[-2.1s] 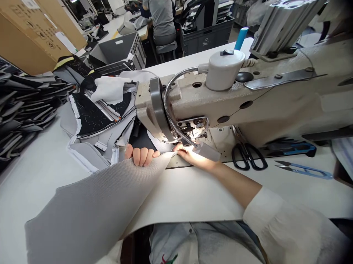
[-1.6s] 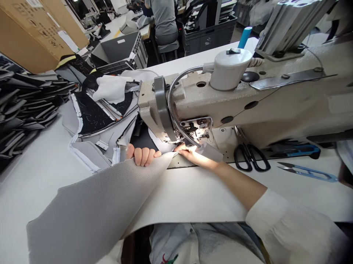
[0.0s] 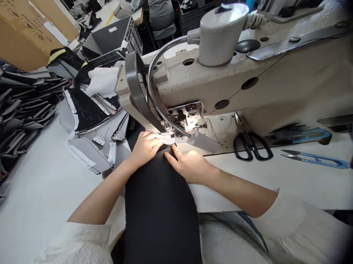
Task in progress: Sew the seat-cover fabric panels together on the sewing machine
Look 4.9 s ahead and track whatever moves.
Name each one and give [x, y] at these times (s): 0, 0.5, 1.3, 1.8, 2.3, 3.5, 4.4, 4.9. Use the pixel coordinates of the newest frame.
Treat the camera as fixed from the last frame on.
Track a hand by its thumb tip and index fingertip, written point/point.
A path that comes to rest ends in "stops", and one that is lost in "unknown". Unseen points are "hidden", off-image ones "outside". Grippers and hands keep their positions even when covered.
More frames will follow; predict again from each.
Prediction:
black and grey fabric seat cover: [121, 147] [120, 142] [117, 135] [79, 187] [77, 193] [90, 179] [85, 172] [79, 178]
left hand: [161, 142]/[165, 141] [169, 142]/[172, 143] [108, 133]/[110, 125] unknown
right hand: [181, 166]/[167, 152] [176, 162]/[168, 151] [138, 150]/[130, 137] [128, 173]/[134, 166] [191, 177]/[173, 175] [179, 177]/[163, 173] [158, 174]/[147, 175] [161, 185]/[148, 184]

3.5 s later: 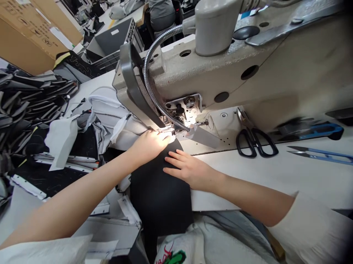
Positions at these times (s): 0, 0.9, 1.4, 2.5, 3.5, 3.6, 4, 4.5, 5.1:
black and grey fabric seat cover: [91, 176] [87, 169] [80, 175] [80, 184] [81, 185] [78, 190] [85, 186] [90, 182] [97, 177]
left hand: [161, 141]/[168, 140] [168, 144]/[175, 141] [160, 154]/[169, 146] [144, 182]/[158, 168] [164, 190]/[171, 182] [153, 178]/[164, 157] [151, 178]/[161, 152] [162, 169]/[165, 145] [170, 147]/[172, 148]
right hand: [181, 174]/[164, 170] [159, 172]/[149, 173] [162, 183]/[149, 182] [171, 202]/[161, 193] [129, 167]/[128, 167] [158, 182]/[158, 181] [157, 197]/[155, 193] [167, 186]/[162, 178] [176, 167]/[169, 159]

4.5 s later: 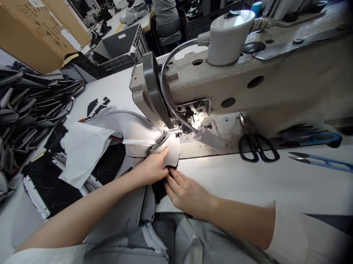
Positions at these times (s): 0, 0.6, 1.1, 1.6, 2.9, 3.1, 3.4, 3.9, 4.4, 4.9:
black and grey fabric seat cover: [97, 180] [103, 175] [109, 172] [100, 178] [114, 177] [111, 174] [110, 172] [108, 174] [102, 173] [94, 183]
left hand: [165, 170]/[168, 147] [173, 148]/[176, 150] [177, 143]/[175, 146] [153, 167]/[167, 148] [170, 154]/[175, 152] [170, 150]/[176, 147] [170, 147]/[176, 143] [170, 148]/[177, 143] [168, 151]/[173, 141] [148, 156]/[159, 143]
right hand: [170, 188]/[165, 179] [180, 168]/[173, 161] [182, 164]/[176, 160] [131, 248]/[116, 224] [162, 181]/[162, 177] [164, 175]/[161, 172] [164, 172]/[161, 165] [164, 174]/[163, 165] [169, 178]/[175, 179] [169, 169]/[169, 171]

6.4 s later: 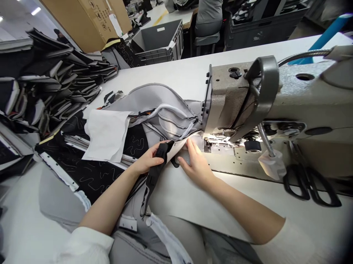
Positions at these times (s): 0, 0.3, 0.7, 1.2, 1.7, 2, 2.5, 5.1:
black and grey fabric seat cover: [119, 165] [115, 166] [115, 166] [115, 166] [117, 166] [118, 166] [122, 164] [138, 160]
left hand: [165, 160]/[170, 142] [164, 160]/[170, 142] [164, 159]/[170, 142] [168, 163]/[173, 143] [176, 173]/[180, 148] [174, 172]/[178, 147] [148, 174]/[156, 152] [154, 163]/[146, 161]
right hand: [180, 157]/[185, 136] [181, 156]/[184, 136] [181, 157]/[185, 137] [179, 156]/[185, 136] [184, 155]/[185, 136] [180, 159]/[186, 137] [182, 147]/[186, 128] unknown

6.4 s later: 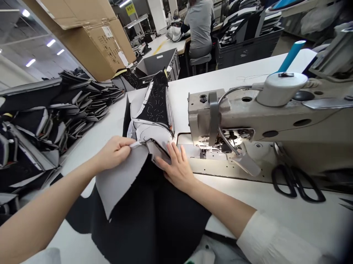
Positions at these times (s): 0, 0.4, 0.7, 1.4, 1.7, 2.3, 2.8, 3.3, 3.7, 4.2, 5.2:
black and grey fabric seat cover: [143, 161] [139, 166] [144, 167] [147, 169] [148, 162] [152, 154] [154, 154] [156, 154] [157, 155] [157, 152] [157, 156]
left hand: [128, 150]/[128, 154] [116, 159]/[114, 163] [136, 155]/[140, 155] [146, 157]/[150, 143] [152, 154]/[161, 149] [180, 156]/[185, 156] [185, 159]/[190, 157] [185, 159]/[190, 157] [187, 159]/[192, 160] [190, 165]/[197, 162] [192, 168]/[200, 167]
right hand: [168, 166]/[156, 153] [166, 154]/[163, 156] [171, 149]/[167, 154] [174, 178]/[171, 162] [172, 169]/[176, 152] [171, 159]/[169, 154] [189, 221]/[176, 203] [202, 197]/[185, 184] [181, 186]/[177, 167] [197, 209]/[187, 193] [200, 161]/[201, 163]

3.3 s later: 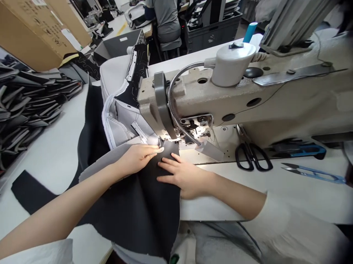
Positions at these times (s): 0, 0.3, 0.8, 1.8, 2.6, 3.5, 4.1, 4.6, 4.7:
left hand: [156, 153]/[163, 150] [158, 153]/[164, 152] [164, 158]/[171, 153] [166, 160]/[174, 157] [166, 156]/[174, 151] [174, 151]/[177, 148] [175, 151]/[177, 151] [175, 150]/[177, 146] [175, 150]/[177, 147]
right hand: [177, 187]/[159, 179] [155, 182]/[150, 163] [172, 201]/[162, 187] [174, 151]/[175, 153] [175, 179]/[169, 176] [180, 171]/[173, 170] [179, 173]/[171, 167] [180, 170]/[172, 165] [181, 170]/[172, 165]

